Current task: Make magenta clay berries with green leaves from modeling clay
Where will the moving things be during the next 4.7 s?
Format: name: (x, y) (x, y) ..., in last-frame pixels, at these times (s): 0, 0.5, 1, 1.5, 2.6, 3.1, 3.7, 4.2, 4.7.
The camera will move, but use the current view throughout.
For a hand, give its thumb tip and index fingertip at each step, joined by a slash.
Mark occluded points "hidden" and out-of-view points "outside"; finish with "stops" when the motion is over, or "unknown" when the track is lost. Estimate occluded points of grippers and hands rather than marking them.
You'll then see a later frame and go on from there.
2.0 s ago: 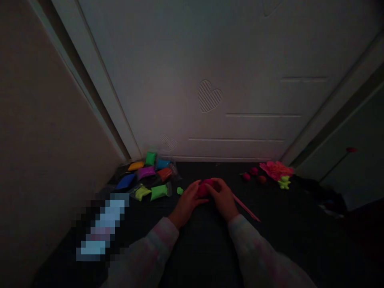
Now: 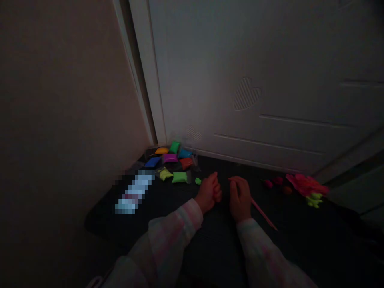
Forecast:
left hand: (217, 172)/(214, 185) (217, 183)/(219, 180) (223, 184)/(219, 181) (224, 185)/(219, 185) (220, 184)/(214, 182) (220, 183)/(218, 182) (216, 181)/(215, 181) (220, 184)/(219, 183) (221, 185)/(220, 184)
right hand: (233, 183)/(227, 181) (232, 183)/(227, 181) (236, 179)/(232, 178) (269, 184)/(273, 184) (217, 192)/(215, 182) (221, 189)/(220, 188) (218, 190)/(219, 186) (219, 188)/(217, 188) (220, 190)/(217, 189)

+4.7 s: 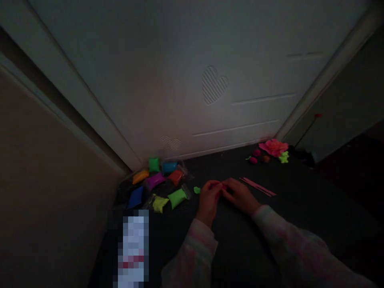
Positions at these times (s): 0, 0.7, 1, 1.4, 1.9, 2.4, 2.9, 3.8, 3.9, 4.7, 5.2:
large magenta clay lump: (221, 188) (226, 189) (227, 189) (226, 190) (223, 193) (223, 190) (223, 196) hidden hidden (218, 177) (218, 177)
left hand: (222, 185)/(219, 184) (229, 190)/(222, 187) (228, 189)/(223, 188) (225, 189)/(222, 183) (223, 189)/(221, 181) (226, 189)/(224, 186) (223, 186)/(225, 193) (220, 178)/(220, 167) (223, 179)/(221, 168) (221, 191)/(218, 175) (232, 195)/(231, 183)
right hand: (223, 190)/(219, 189) (227, 194)/(222, 193) (231, 185)/(227, 183) (226, 191)/(220, 192) (223, 194)/(219, 191) (225, 194)/(224, 194) (238, 176)/(235, 174) (235, 176)/(230, 170) (237, 172)/(231, 172) (232, 180)/(227, 183) (234, 184)/(225, 191)

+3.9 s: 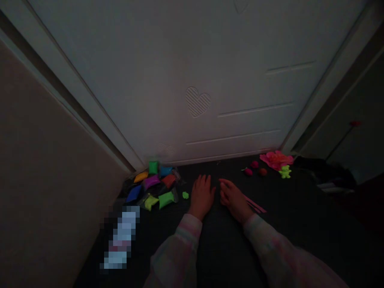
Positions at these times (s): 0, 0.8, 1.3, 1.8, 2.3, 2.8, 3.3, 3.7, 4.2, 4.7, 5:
small magenta clay piece: hidden (215, 191) (212, 194) (208, 196) (206, 196) (204, 199) (205, 197) stops
left hand: (213, 188)/(212, 177) (206, 199)/(205, 183) (216, 205)/(217, 193) (210, 200)/(211, 195) (205, 198)/(206, 199) (205, 200)/(206, 194) (205, 198)/(208, 191) (203, 195)/(203, 184) (207, 197)/(209, 189) (210, 198)/(210, 192) (210, 197)/(209, 194)
right hand: (221, 182)/(219, 182) (214, 189)/(213, 192) (215, 193)/(210, 200) (210, 196)/(207, 204) (208, 197)/(207, 198) (207, 199)/(207, 201) (210, 194)/(211, 198) (208, 200)/(204, 191) (208, 197)/(206, 195) (209, 196)/(208, 197) (209, 198)/(207, 198)

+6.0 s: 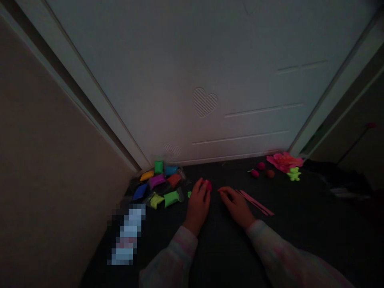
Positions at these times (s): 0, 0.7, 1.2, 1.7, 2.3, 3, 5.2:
orange-brown clay ball: (270, 174) (271, 171) (271, 170) (236, 189) (213, 179) (221, 179) hidden
left hand: (209, 193)/(210, 182) (211, 188)/(212, 183) (210, 187)/(210, 175) (229, 202)/(238, 184) (222, 184)/(229, 196) (221, 194)/(230, 174) (216, 166)/(214, 158)
right hand: (220, 193)/(216, 193) (263, 174)/(260, 169) (266, 170)/(266, 165) (243, 204)/(242, 182) (217, 208)/(212, 167) (224, 191)/(218, 169) unknown

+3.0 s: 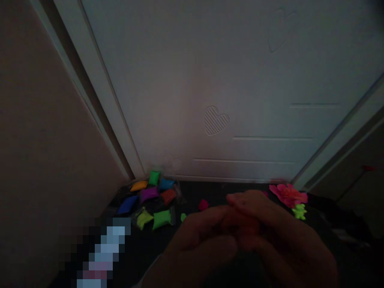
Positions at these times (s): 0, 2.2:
left hand: (237, 244)/(248, 216) (228, 198)/(225, 187)

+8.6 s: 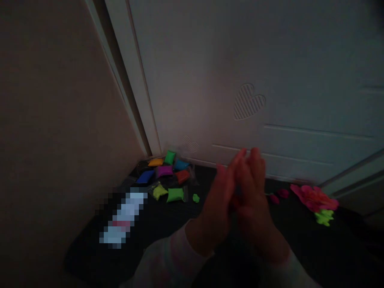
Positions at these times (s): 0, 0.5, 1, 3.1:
left hand: (219, 161)/(245, 150) (233, 170)/(270, 162) (276, 196)/(289, 208) (274, 216)/(270, 166)
right hand: (239, 221)/(241, 164) (251, 212)/(262, 161) (275, 191)/(277, 196) (317, 208)/(299, 161)

